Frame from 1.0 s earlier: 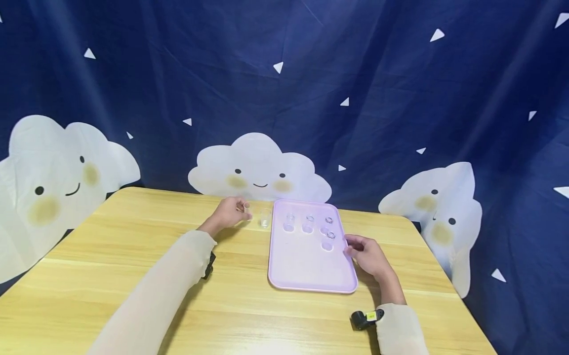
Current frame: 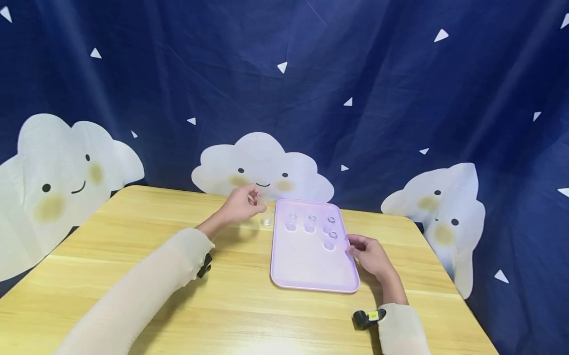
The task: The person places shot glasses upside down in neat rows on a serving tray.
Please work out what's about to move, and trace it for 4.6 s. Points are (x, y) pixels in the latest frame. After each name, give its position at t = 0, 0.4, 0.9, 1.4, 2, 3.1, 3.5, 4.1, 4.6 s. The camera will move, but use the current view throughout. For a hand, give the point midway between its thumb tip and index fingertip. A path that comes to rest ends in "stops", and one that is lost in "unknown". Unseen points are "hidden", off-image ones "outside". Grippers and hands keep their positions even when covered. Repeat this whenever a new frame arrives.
clear shot glass: (255, 200) (275, 205) (294, 218) (299, 225) (303, 230) (313, 237) stops
left hand: (261, 205) (281, 210) (300, 223) (304, 230) (308, 233) (315, 236) (315, 238) (313, 232) (293, 218)

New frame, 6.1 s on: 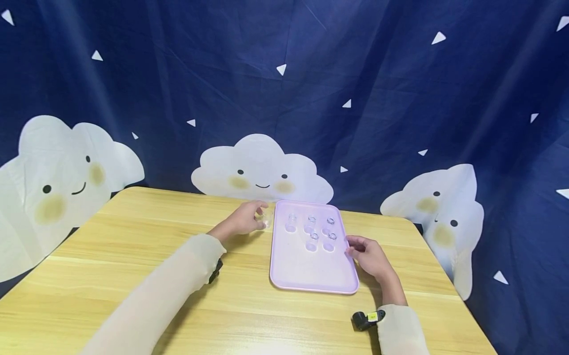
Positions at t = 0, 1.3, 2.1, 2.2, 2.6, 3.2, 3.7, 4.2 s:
clear shot glass: (265, 219) (266, 217) (266, 214) (268, 214) (273, 218) (277, 224) (279, 228) (280, 228)
left hand: (264, 216) (266, 222) (268, 220) (269, 220) (275, 224) (281, 228) stops

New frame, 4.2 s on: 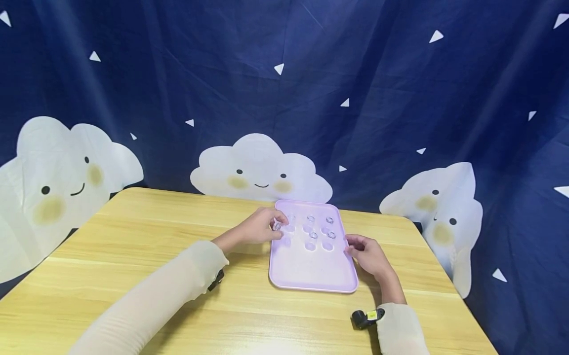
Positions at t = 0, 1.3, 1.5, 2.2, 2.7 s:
clear shot glass: (279, 228) (289, 236) (292, 238) stops
left hand: (283, 231) (292, 234) (294, 236) (297, 237) (293, 232)

